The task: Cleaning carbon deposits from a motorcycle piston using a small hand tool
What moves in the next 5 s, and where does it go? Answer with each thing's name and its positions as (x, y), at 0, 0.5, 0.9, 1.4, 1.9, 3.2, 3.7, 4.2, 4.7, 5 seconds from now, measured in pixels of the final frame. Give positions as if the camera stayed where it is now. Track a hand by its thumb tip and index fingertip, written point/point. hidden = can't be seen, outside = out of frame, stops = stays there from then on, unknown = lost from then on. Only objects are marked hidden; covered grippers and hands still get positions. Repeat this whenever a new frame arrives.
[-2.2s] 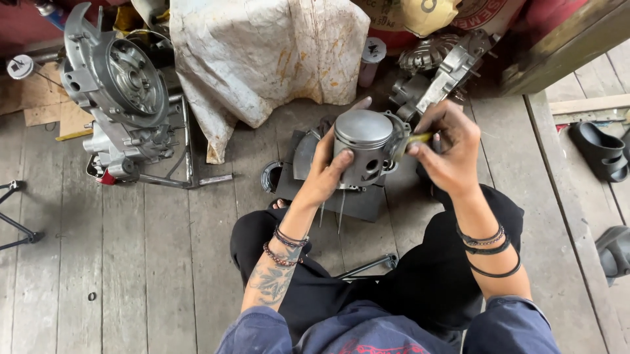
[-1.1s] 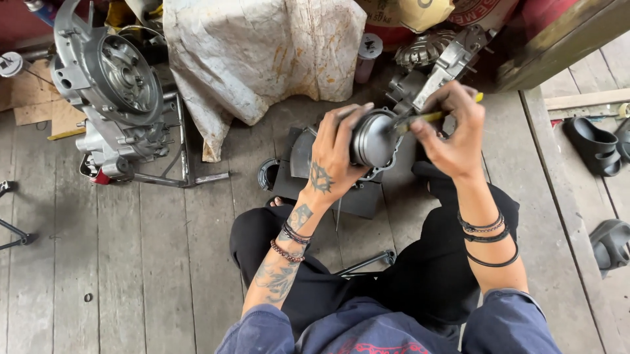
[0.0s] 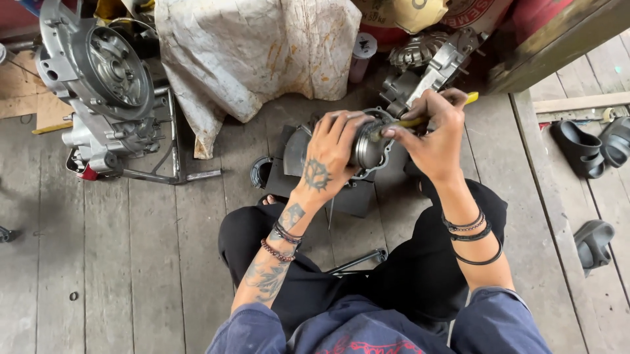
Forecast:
yellow-handled wire brush: (423, 117) (415, 130) (418, 130) (420, 136) (424, 132) (427, 120) (430, 116) (422, 127) (425, 119) (430, 117)
left hand: (354, 160)/(370, 115) (350, 154)/(361, 112) (353, 153)/(364, 111) (362, 150)/(362, 111) (367, 153)/(362, 114) (368, 169)/(371, 124) (374, 161)/(376, 123) (367, 145)/(371, 114) (360, 144)/(373, 114) (368, 146)/(375, 114)
right hand: (379, 131)/(410, 123) (370, 158)/(401, 137) (368, 157)/(402, 140) (374, 166)/(406, 145) (380, 157)/(412, 139) (395, 142)/(421, 127) (397, 127)/(423, 119) (386, 146)/(413, 132) (388, 137)/(415, 123) (394, 133)/(421, 121)

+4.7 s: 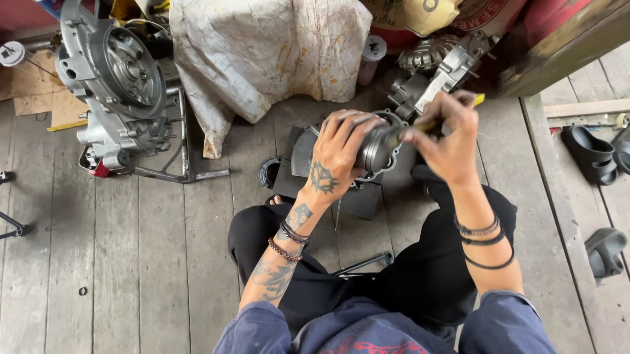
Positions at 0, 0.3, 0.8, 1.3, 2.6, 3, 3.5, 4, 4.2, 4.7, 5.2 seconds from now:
silver metal piston: (373, 148) (373, 147) (370, 145) (361, 137) (359, 133) (363, 127) (370, 130) (376, 149) (365, 138) (369, 137) (363, 140)
yellow-handled wire brush: (433, 122) (438, 120) (435, 123) (429, 132) (421, 137) (403, 166) (433, 125) (436, 115) (427, 125) stops
left hand: (366, 146)/(381, 116) (374, 147)/(383, 116) (364, 150)/(378, 114) (367, 135)/(366, 107) (365, 148)/(359, 108) (377, 148)/(357, 106) (378, 153)/(366, 106) (382, 168)/(381, 119) (373, 160)/(368, 113) (372, 156)/(369, 113) (368, 157)/(364, 113)
right hand: (395, 139)/(423, 125) (401, 135)/(428, 123) (389, 144)/(416, 127) (380, 154)/(413, 138) (374, 161)/(406, 140) (368, 185)/(386, 171) (420, 122)/(428, 117) (405, 119)/(429, 116) (398, 134)/(419, 127) (394, 135)/(415, 131) (396, 138)/(412, 128)

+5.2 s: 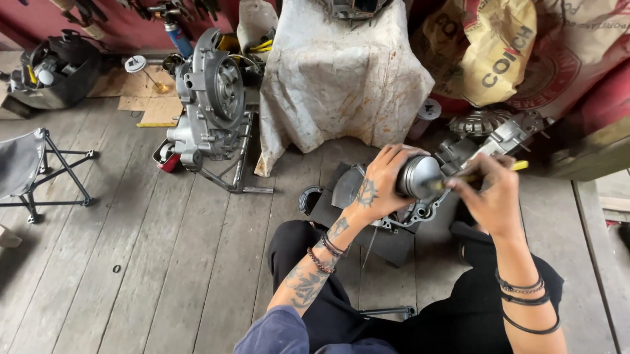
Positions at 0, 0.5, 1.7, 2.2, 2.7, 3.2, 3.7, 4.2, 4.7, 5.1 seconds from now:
silver metal piston: (417, 178) (420, 182) (416, 178) (423, 191) (420, 187) (424, 195) (420, 191) (420, 198) (401, 187) (391, 176)
yellow-handled wire brush: (475, 177) (477, 175) (472, 183) (479, 188) (484, 184) (487, 176) (475, 187) (507, 170) (504, 161) (467, 187)
left hand: (419, 195)/(424, 154) (419, 200)/(428, 157) (409, 192)/(425, 155) (414, 202)/(438, 167) (423, 201)/(434, 164) (426, 207)/(441, 171) (411, 191)/(438, 164) (427, 201)/(443, 172) (378, 170)/(422, 157) (379, 157)/(403, 149)
right hand: (446, 185)/(464, 178) (445, 181)/(466, 174) (438, 199)/(453, 184) (434, 203)/(462, 192) (451, 187)/(470, 184) (455, 175)/(476, 177) (435, 195)/(462, 191) (479, 159)/(495, 163) (502, 162)/(497, 150) (452, 186)/(458, 179)

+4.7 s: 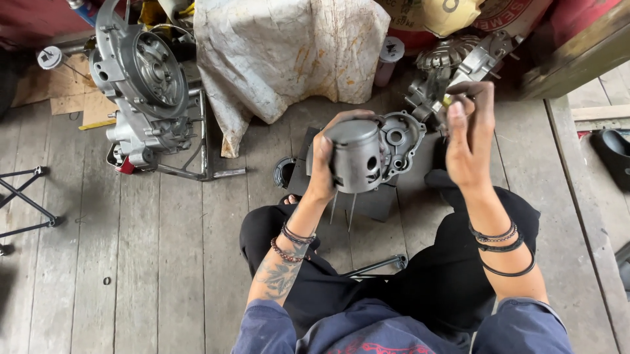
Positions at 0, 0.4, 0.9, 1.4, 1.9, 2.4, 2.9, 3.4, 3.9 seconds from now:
silver metal piston: (354, 155) (345, 142) (349, 143) (340, 144) (338, 137) stops
yellow-handled wire brush: (461, 101) (427, 138) (413, 144) (413, 143) (413, 140) (407, 145) (409, 140) (413, 139) (397, 151)
left hand: (323, 143)/(373, 115) (326, 125)/(355, 108) (339, 128)/(335, 113) (332, 133)/(350, 107) (337, 128)/(345, 103) (333, 127)/(335, 103) (332, 127)/(337, 103) (350, 131)/(334, 97) (351, 133)/(333, 96)
right hand: (458, 104)/(453, 90) (411, 141)/(417, 131) (376, 177)/(389, 151) (374, 171)/(394, 155) (370, 168)/(394, 154) (362, 177)/(385, 162) (366, 171)/(390, 158) (370, 166)/(395, 153) (358, 179)/(381, 168)

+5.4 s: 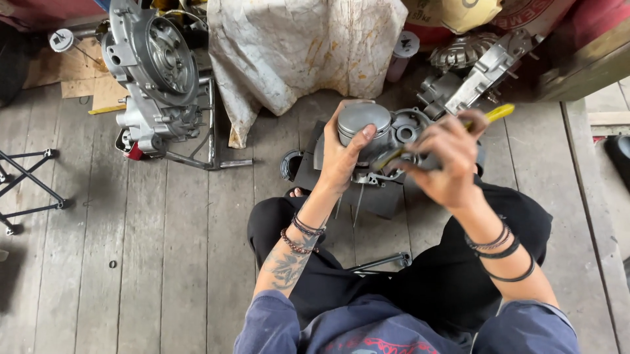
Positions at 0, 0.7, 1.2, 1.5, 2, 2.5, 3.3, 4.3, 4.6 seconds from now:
silver metal piston: (366, 131) (367, 136) (363, 141) (366, 140) (366, 138) (367, 140) (369, 140) (365, 118) (408, 136)
yellow-handled wire brush: (440, 139) (444, 135) (427, 149) (428, 149) (441, 141) (453, 138) (442, 145) (408, 137) (476, 138)
left hand: (379, 126)/(371, 106) (384, 131)/(381, 123) (387, 142)/(371, 133) (390, 145)/(371, 135) (384, 142)/(375, 131) (388, 142)/(379, 130) (384, 132)/(381, 127) (337, 101)/(333, 104) (414, 179)/(399, 125)
right hand: (384, 160)/(410, 154) (386, 159)/(416, 151) (371, 180)/(388, 171) (369, 181)/(387, 173) (381, 174)/(394, 165) (390, 165)/(414, 157) (386, 165)/(414, 158) (360, 164)/(391, 107) (433, 144)/(429, 99)

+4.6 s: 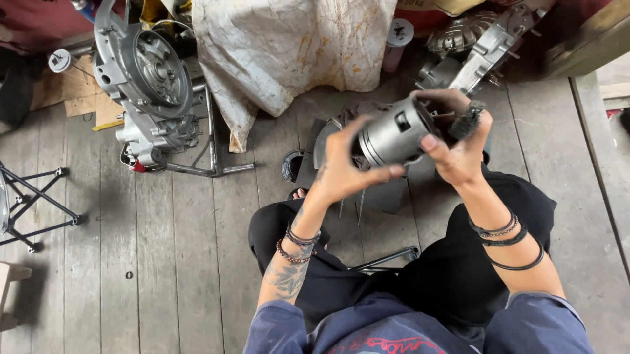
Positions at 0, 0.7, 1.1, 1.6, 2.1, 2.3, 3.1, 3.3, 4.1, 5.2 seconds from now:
silver metal piston: (396, 132) (372, 122) (363, 118) (368, 123) (366, 126) (367, 128) (373, 131) (370, 129) (376, 132) (374, 146)
yellow-handled wire brush: (465, 128) (441, 122) (438, 124) (459, 115) (445, 128) (440, 135) (457, 122) (447, 128) (457, 127) (440, 119)
left hand: (404, 175)/(387, 121) (347, 128)/(354, 111) (371, 133)/(338, 93) (365, 142)/(343, 98) (373, 144)/(355, 108) (373, 144)/(355, 105) (375, 149)/(364, 116) (373, 148)/(361, 114) (391, 155)/(366, 112) (378, 170)/(381, 109)
right hand: (419, 139)/(415, 91) (419, 144)/(428, 121) (386, 166)/(416, 134) (407, 151)/(438, 122) (391, 169)/(425, 140) (380, 183)/(417, 152) (408, 156)/(438, 126) (394, 166)/(426, 136) (405, 159)/(436, 132) (422, 130)/(438, 117)

